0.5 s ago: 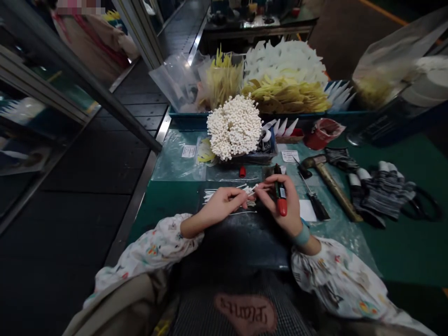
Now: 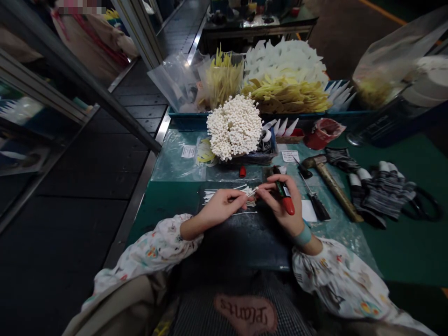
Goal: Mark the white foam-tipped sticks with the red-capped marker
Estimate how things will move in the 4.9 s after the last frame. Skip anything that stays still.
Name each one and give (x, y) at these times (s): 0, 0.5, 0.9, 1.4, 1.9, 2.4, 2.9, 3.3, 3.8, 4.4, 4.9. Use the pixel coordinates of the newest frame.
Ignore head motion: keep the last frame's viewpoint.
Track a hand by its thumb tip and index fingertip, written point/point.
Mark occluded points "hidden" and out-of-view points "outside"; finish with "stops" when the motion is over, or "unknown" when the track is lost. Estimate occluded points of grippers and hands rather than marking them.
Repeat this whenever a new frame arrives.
red and black marker: (283, 190) (279, 196) (276, 197) (270, 197) (287, 195) (279, 217) (288, 217) (287, 215) (286, 220) (279, 220) (278, 223)
small bunch of white foam-tipped sticks: hidden hidden hidden hidden hidden hidden hidden hidden hidden (202, 110) (195, 100)
left hand: (249, 198)/(248, 210) (250, 198)/(252, 205) (250, 199)/(253, 204) (248, 202)/(248, 212) (248, 197)/(248, 204) (249, 199)/(246, 208) (243, 194)/(245, 193) (243, 199)/(244, 189) (212, 123)/(213, 116) (213, 111)/(208, 114) (194, 92)/(197, 95)
right hand: (257, 190)/(268, 182) (253, 193)/(264, 185) (251, 195)/(262, 186) (249, 197)/(256, 187) (273, 186)/(269, 179) (259, 207)/(257, 205) (264, 206)/(264, 203) (265, 205)/(263, 201) (265, 208)/(263, 206) (263, 213)/(263, 209) (261, 213)/(258, 213)

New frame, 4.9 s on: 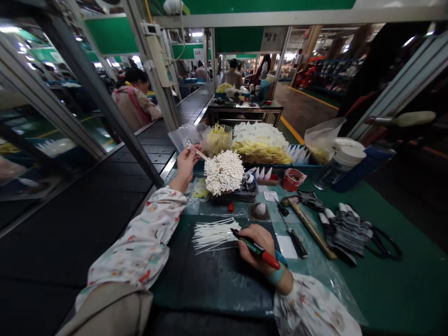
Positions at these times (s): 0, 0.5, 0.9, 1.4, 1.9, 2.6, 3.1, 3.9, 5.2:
red and black marker: (255, 248) (255, 248) (262, 233) (260, 226) (254, 227) (257, 226) (259, 225) (260, 228) (255, 229)
small bunch of white foam-tipped sticks: (199, 152) (189, 151) (219, 206) (229, 225) stops
left hand: (199, 148)/(200, 149) (180, 138)/(184, 144) (225, 204)/(227, 212) (234, 226)/(234, 239) (235, 228)/(228, 242) (234, 226)/(232, 238) (234, 229)/(233, 241) (234, 229)/(232, 240) (231, 226)/(228, 236)
right hand: (242, 240)/(239, 239) (241, 240)/(239, 238) (248, 224)/(246, 214) (241, 222)/(249, 215) (236, 227)/(243, 216) (237, 225)/(248, 217) (237, 226)/(248, 216) (237, 225)/(249, 218) (241, 224)/(242, 217)

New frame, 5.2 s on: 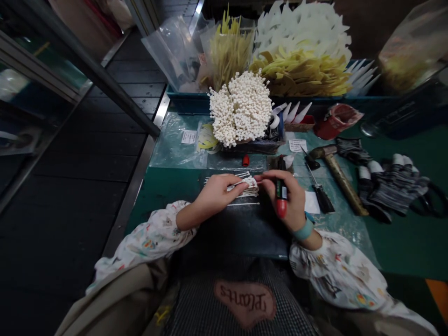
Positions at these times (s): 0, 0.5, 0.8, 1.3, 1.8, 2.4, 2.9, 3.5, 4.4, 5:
red and black marker: (281, 189) (276, 184) (281, 188) (279, 193) (282, 190) (285, 216) (290, 208) (292, 208) (286, 215) (284, 216)
small bunch of white foam-tipped sticks: (242, 183) (234, 175) (234, 200) (243, 193) (240, 184) (239, 185) (238, 179) hidden hidden hidden
left hand: (248, 185)/(243, 194) (239, 174)/(242, 179) (251, 190)/(258, 201) (251, 197)/(243, 209) (249, 188)/(242, 193) (249, 189)/(241, 195) (245, 182)/(243, 183) (212, 142)/(214, 141) (229, 108)/(227, 102) (210, 83)/(210, 82)
right hand: (263, 184)/(264, 175) (256, 182)/(263, 178) (258, 184)/(265, 180) (253, 189)/(262, 182) (265, 183)/(265, 178) (260, 204)/(262, 200) (267, 198)/(270, 188) (272, 195)/(274, 189) (267, 203)/(267, 198) (266, 203)/(265, 199)

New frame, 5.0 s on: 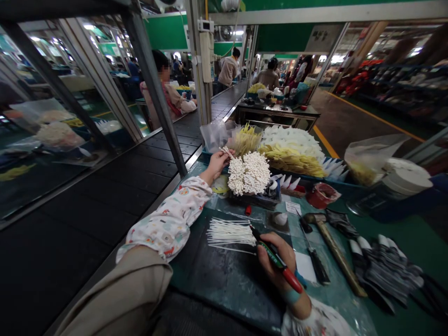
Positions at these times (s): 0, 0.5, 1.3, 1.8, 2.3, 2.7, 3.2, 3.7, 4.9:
red and black marker: (275, 259) (274, 258) (282, 236) (280, 235) (279, 234) (277, 233) (282, 233) (280, 234) (291, 247)
small bunch of white foam-tipped sticks: (227, 152) (225, 152) (246, 222) (248, 226) (248, 227) (247, 226) (247, 226) (246, 227) (239, 221)
left hand: (233, 153)/(233, 152) (223, 146)/(226, 147) (253, 224)/(252, 234) (253, 230)/(249, 245) (254, 232)/(248, 246) (252, 230)/(251, 242) (252, 229)/(247, 244) (251, 231)/(246, 246) (248, 223)/(245, 233)
right hand: (261, 245)/(261, 240) (260, 244)/(259, 241) (265, 225)/(269, 219) (257, 228)/(267, 222) (258, 226)/(268, 221) (254, 227)/(265, 219) (257, 226)/(268, 220) (256, 227)/(267, 221) (269, 235)/(272, 221)

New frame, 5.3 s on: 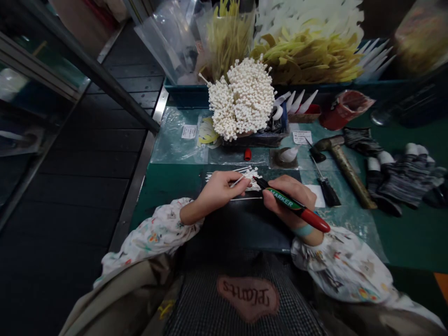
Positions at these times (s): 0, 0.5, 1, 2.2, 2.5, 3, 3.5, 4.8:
red and black marker: (292, 203) (296, 206) (286, 182) (288, 183) (286, 183) (303, 203) (290, 207) (293, 206)
small bunch of white foam-tipped sticks: (240, 179) (239, 178) (241, 181) (247, 187) (246, 186) (237, 177) (238, 179) hidden
left hand: (250, 180)/(245, 194) (249, 179)/(248, 189) (250, 182)/(245, 196) (253, 186)/(254, 201) (253, 189)/(258, 198) (247, 180)/(241, 187) (248, 183)/(243, 189) (223, 100)/(227, 93)
right hand: (261, 193)/(264, 189) (265, 194)/(267, 193) (262, 175)/(269, 170) (259, 180)/(273, 173) (257, 181)/(272, 174) (277, 198)/(274, 176) (262, 195)/(263, 195) (270, 193)/(268, 193)

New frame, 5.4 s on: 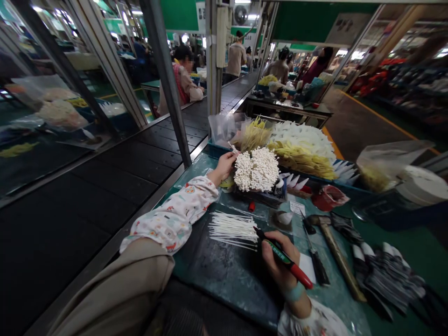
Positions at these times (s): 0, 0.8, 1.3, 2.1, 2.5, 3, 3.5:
red and black marker: (283, 258) (305, 251) (281, 240) (289, 235) (284, 233) stops
small bunch of white foam-tipped sticks: (234, 150) (252, 211) (249, 226) stops
left hand: (242, 151)/(240, 154) (259, 213)/(257, 224) (258, 230)/(256, 239) (255, 230)/(244, 242) stops
right hand: (267, 240)/(266, 238) (293, 236)/(295, 226) (269, 230)/(268, 225) (263, 224)/(273, 221) (261, 226)/(270, 221) stops

